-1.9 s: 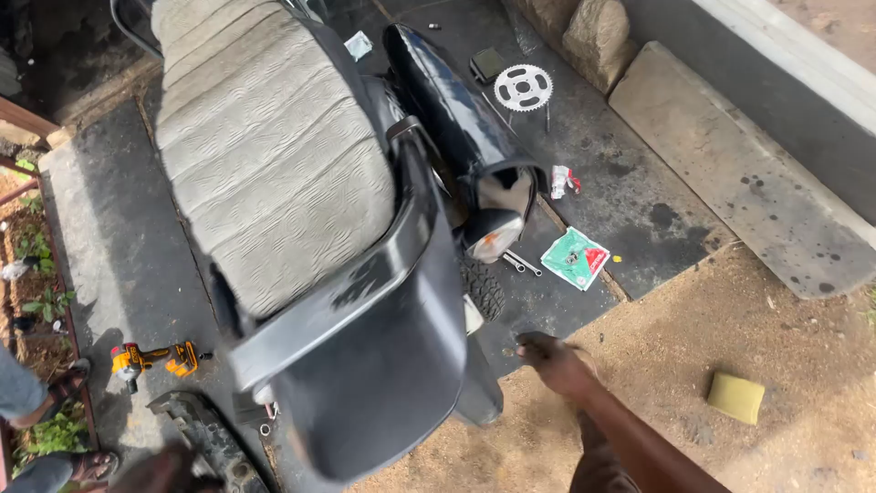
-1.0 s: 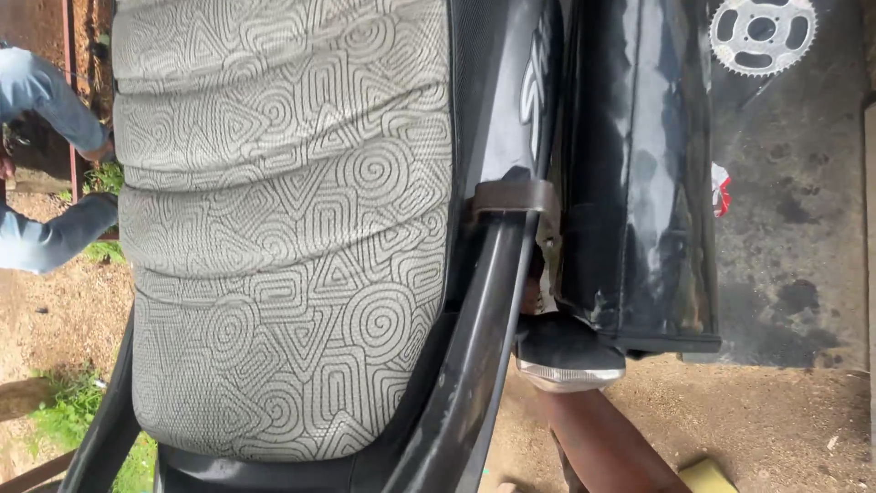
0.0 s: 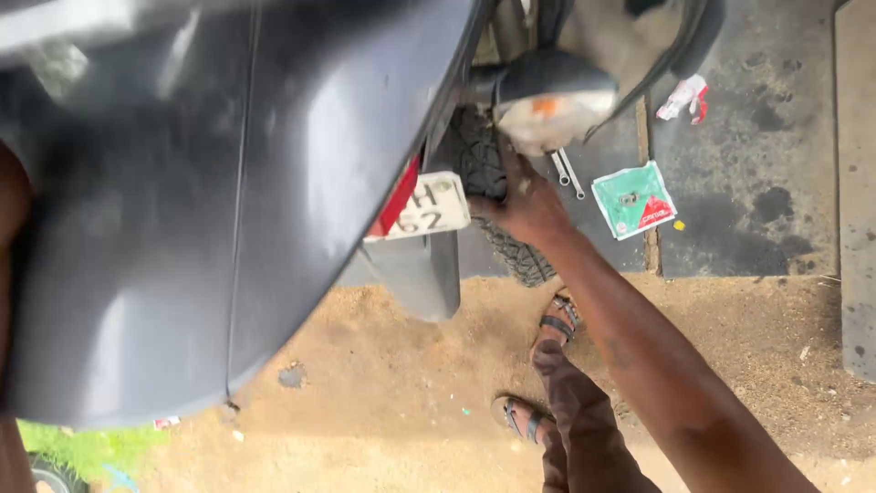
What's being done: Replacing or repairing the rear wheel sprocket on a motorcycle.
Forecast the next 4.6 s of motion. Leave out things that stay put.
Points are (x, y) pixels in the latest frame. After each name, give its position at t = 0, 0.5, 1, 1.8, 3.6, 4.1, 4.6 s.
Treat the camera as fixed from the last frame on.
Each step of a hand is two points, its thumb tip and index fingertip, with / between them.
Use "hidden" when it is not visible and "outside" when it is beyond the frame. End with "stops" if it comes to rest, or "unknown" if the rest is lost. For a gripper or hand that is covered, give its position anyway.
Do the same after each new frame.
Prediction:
motorcycle wheel with five-spoke alloy rim: (495, 192) (483, 230) (513, 269) (538, 321) hidden (518, 284) (494, 460)
drum brake panel with shoes: hidden hidden (556, 263) (585, 293) (741, 169) stops
right hand: (467, 212)/(507, 141) (494, 372)/(556, 302) (510, 407)/(577, 330) (567, 310)/(582, 275) (679, 299)/(671, 295) (665, 256)/(666, 221) (614, 424)/(566, 377)

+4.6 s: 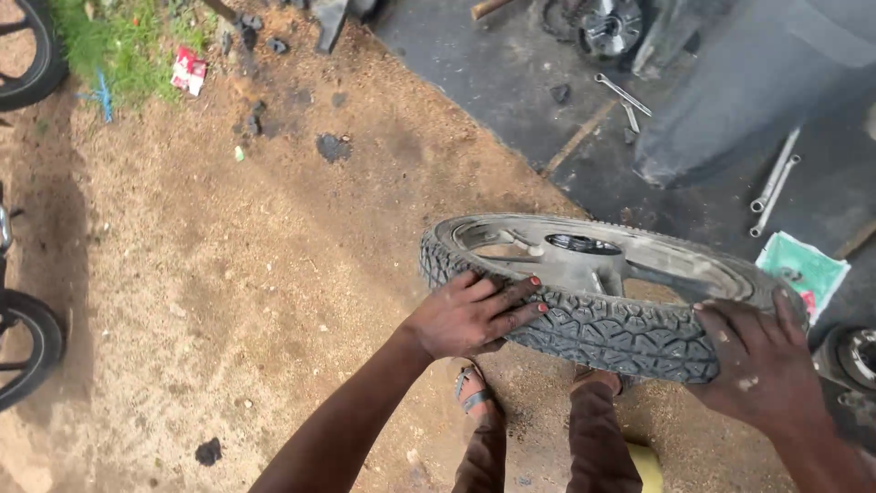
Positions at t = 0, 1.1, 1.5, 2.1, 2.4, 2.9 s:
motorcycle wheel with five-spoke alloy rim: (602, 290) (368, 237) (311, 199) (258, 162) (342, 163) (318, 166)
left hand: (502, 338)/(537, 296) (354, 299)/(353, 311) (312, 259)/(309, 262) (284, 228)/(290, 242) (371, 293)/(372, 299) (340, 255)/(351, 259)
right hand: (679, 370)/(694, 298) (439, 273)/(464, 274) (393, 245)/(403, 254) (323, 196)/(332, 195) (374, 207)/(387, 196) (359, 221)/(371, 210)

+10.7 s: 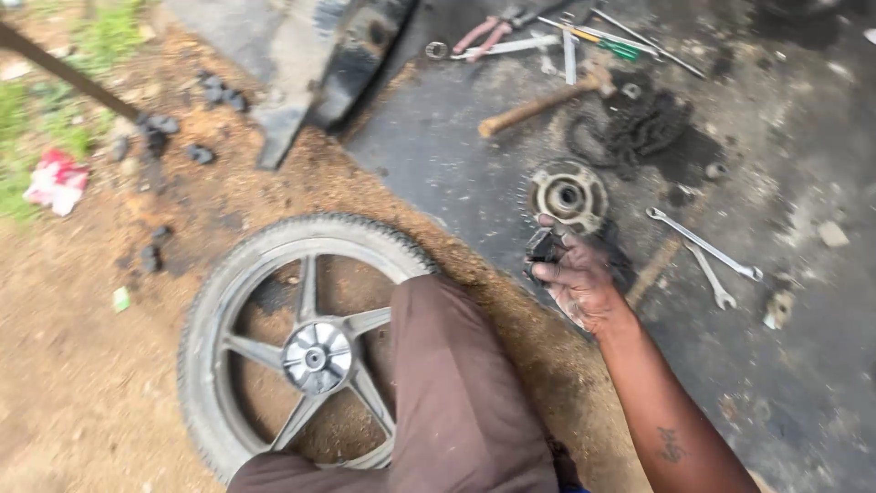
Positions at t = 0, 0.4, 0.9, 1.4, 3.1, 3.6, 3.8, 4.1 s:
black rubber hub damper: (545, 252) (418, 258) (348, 310) (346, 288) hidden hidden hidden hidden
black rubber hub damper: hidden (633, 320) (633, 320) (633, 320) (633, 320) (687, 299) (700, 295) (541, 302)
dark ragged rubber strip: hidden hidden (286, 352) (304, 358) (221, 475) hidden hidden hidden
right hand: (538, 266)/(536, 227) (429, 265)/(422, 250) (368, 317)/(366, 282) (356, 288)/(348, 289) (405, 292)/(404, 273) (678, 309)/(701, 296) (706, 301)/(713, 297) (561, 307)/(557, 303)

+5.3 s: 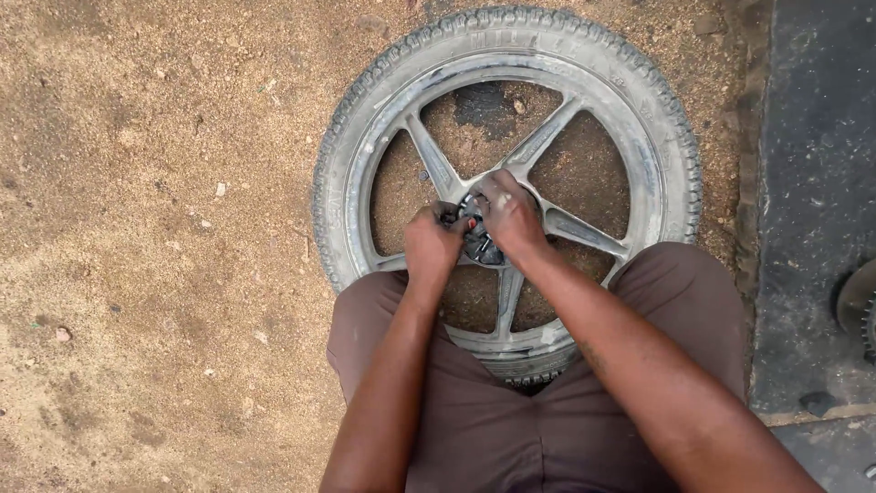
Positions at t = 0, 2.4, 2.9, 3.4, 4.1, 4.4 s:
black rubber hub damper: (472, 212) (497, 217) stops
black rubber hub damper: hidden outside outside (775, 416) (554, 269) (553, 260)
dark ragged rubber strip: (449, 219) hidden hidden hidden (526, 312) (531, 313)
right hand: (479, 203)/(482, 191) outside outside outside (549, 281)/(552, 257) (563, 258)/(560, 233)

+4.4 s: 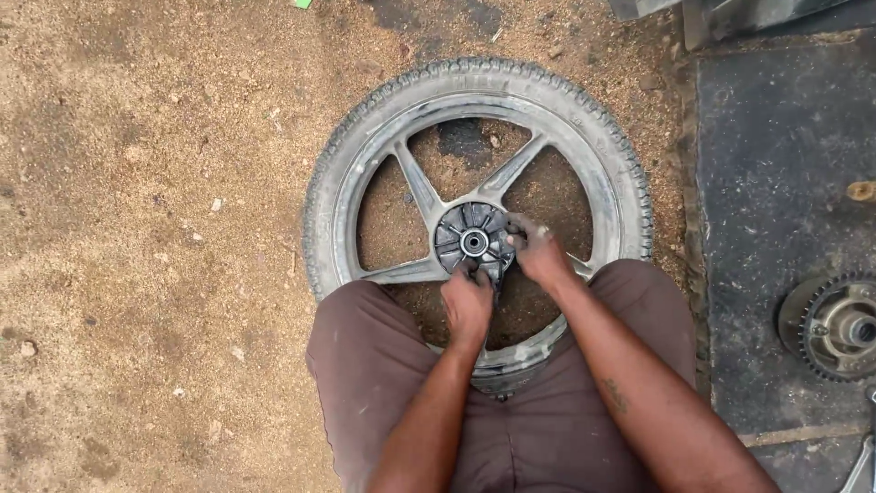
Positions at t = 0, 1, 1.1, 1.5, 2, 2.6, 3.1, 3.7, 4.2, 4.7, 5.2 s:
black rubber hub damper: (504, 241) (489, 246) (490, 245) (484, 248) (484, 246) (485, 256) (485, 254) (475, 254) (477, 249) stops
dark ragged rubber strip: (490, 285) (481, 277) (482, 276) (477, 277) (479, 275) hidden hidden (458, 293) (438, 289) (463, 270) (463, 268)
left hand: (478, 270)/(472, 264) (480, 276)/(474, 263) (479, 277)/(473, 262) (478, 275)/(471, 264) (470, 282)/(472, 246) (477, 263)/(474, 250) (470, 265)/(478, 247) (463, 270)/(451, 263) (444, 268)/(440, 263) (460, 271)/(459, 267) (470, 271)/(459, 267)
right hand: (512, 240)/(507, 220) (502, 250)/(486, 238) (499, 248)/(491, 237) (499, 247)/(489, 240) (506, 238)/(482, 232) (494, 245)/(493, 244) (514, 229)/(515, 218) (475, 268)/(475, 257) (470, 287)/(481, 261) (485, 265)/(491, 234) (490, 240)/(488, 235)

